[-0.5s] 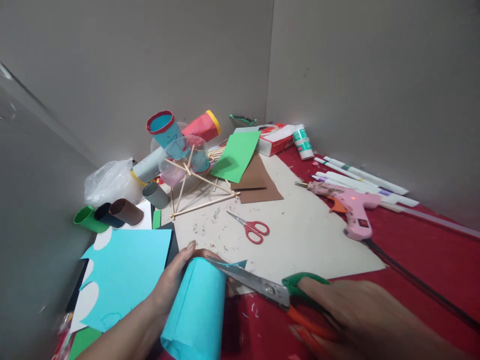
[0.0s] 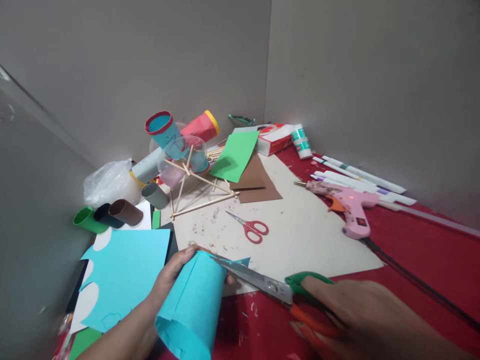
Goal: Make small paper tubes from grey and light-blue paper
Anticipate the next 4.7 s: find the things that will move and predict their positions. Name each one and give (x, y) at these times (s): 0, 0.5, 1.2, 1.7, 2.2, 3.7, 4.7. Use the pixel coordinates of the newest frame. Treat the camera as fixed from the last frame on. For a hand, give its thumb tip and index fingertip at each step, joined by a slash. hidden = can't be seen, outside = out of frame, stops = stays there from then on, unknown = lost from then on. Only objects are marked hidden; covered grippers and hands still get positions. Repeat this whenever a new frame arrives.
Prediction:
light-blue paper tube: (192, 305) (191, 309) (193, 314) (194, 319) (195, 321) (203, 314) (192, 306)
large scissors with orange and green handles: (286, 294) (287, 297) (288, 298) (289, 304) (291, 309) (297, 291) (289, 301)
left hand: (196, 247)/(214, 263) (197, 248)/(214, 268) (201, 253)/(216, 270) (205, 257)/(224, 275) (204, 259)/(220, 276) (206, 248)/(226, 273) (188, 248)/(205, 254)
right hand: (303, 312)/(310, 314) (308, 315)/(318, 322) (311, 323)/(321, 325) (306, 328)/(324, 334) (304, 332)/(330, 345) (310, 319)/(325, 325) (294, 333)/(318, 339)

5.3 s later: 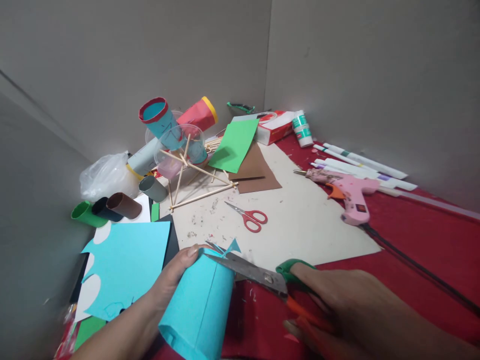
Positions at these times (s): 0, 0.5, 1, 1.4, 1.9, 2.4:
large scissors with orange and green handles: (281, 285) (282, 284) (285, 284) (287, 288) (291, 291) (292, 292)
right hand: (292, 311)/(310, 316) (291, 309)/(315, 318) (298, 308)/(316, 312) (299, 312)/(322, 317) (300, 310)/(325, 317) (305, 307)/(326, 318)

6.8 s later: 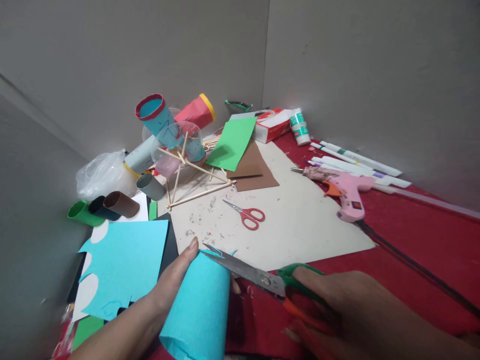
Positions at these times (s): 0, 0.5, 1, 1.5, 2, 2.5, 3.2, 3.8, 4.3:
light-blue paper tube: hidden hidden (189, 298) (189, 301) (193, 308) (195, 311) (198, 316) (203, 318) (183, 265)
large scissors with orange and green handles: (280, 287) (282, 287) (285, 283) (286, 282) (285, 288) (288, 292) (288, 289) (289, 294) (286, 254)
right hand: (287, 313)/(310, 320) (293, 314)/(314, 322) (297, 309)/(311, 314) (301, 309)/(318, 315) (294, 313)/(324, 322) (300, 320)/(328, 331) (297, 314)/(325, 321) (293, 311)/(323, 321) (296, 266)/(301, 262)

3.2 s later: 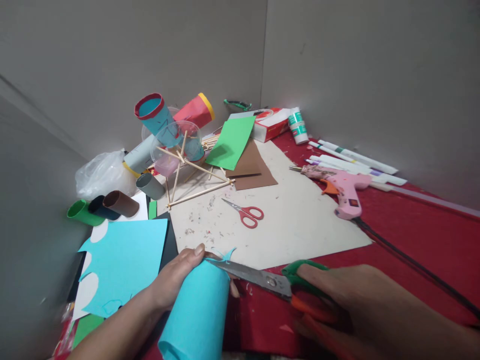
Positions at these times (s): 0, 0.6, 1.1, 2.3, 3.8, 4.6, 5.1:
light-blue paper tube: (197, 311) (202, 314) (182, 262) (182, 240) (184, 209) (184, 254) (182, 262)
large scissors with orange and green handles: (286, 286) (287, 291) (286, 251) hidden (248, 236) stops
left hand: (208, 240)/(236, 285) (213, 246)/(243, 290) (186, 222)/(212, 239) (173, 220)/(189, 222) (172, 219)/(173, 221) (161, 216)/(167, 225) (155, 227)/(161, 213)
right hand: (295, 309)/(322, 316) (291, 307)/(320, 317) (294, 263)/(299, 259) (204, 254)/(173, 250) (183, 205)/(174, 184) (196, 260)/(194, 262) (215, 260)/(195, 215)

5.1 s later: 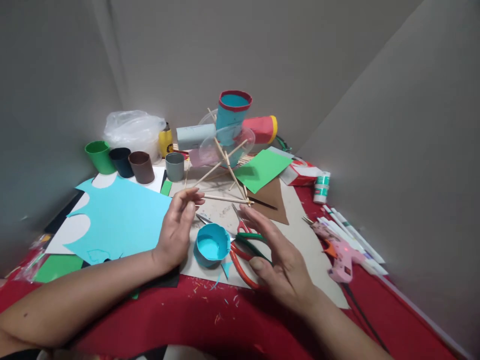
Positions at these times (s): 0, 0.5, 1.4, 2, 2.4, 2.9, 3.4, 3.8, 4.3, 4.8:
light-blue paper tube: (212, 245) (213, 236) (215, 222) (225, 227) (230, 219) (230, 223) (229, 225) (235, 216) stops
left hand: (191, 202)/(198, 191) (233, 276)/(245, 236) (221, 209)/(208, 187) (233, 224)/(215, 196) (223, 225)/(226, 221) (228, 225)/(216, 235) (227, 230)/(217, 242) (221, 238)/(235, 210) (209, 222)/(216, 224) (212, 227)/(225, 227)
right hand: (250, 258)/(248, 211) (253, 241)/(252, 200) (251, 212)/(249, 230) (256, 232)/(225, 219) (253, 210)/(239, 224) (259, 220)/(236, 221) (255, 212)/(234, 214) (259, 206)/(241, 210) (260, 205)/(235, 214) (258, 206)/(231, 214)

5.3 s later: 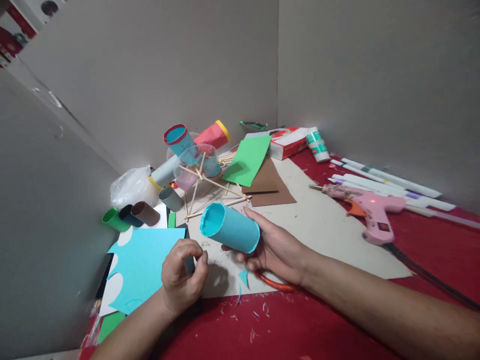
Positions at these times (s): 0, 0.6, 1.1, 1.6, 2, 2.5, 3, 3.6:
light-blue paper tube: (230, 228) (226, 253) (227, 255) (227, 258) (227, 260) (227, 255) (233, 257) (230, 239)
left hand: (202, 255)/(202, 258) (196, 240)/(197, 249) (197, 244)/(192, 261) (196, 247)/(191, 267) (199, 248)/(194, 268) (200, 245)/(198, 267) (193, 259)/(201, 243) (200, 264)/(212, 263)
right hand: (240, 211)/(222, 227) (230, 221)/(223, 237) (230, 224)/(227, 247) (229, 225)/(226, 249) (229, 225)/(225, 248) (231, 224)/(231, 249) (232, 223)/(239, 258) (235, 218)/(231, 246)

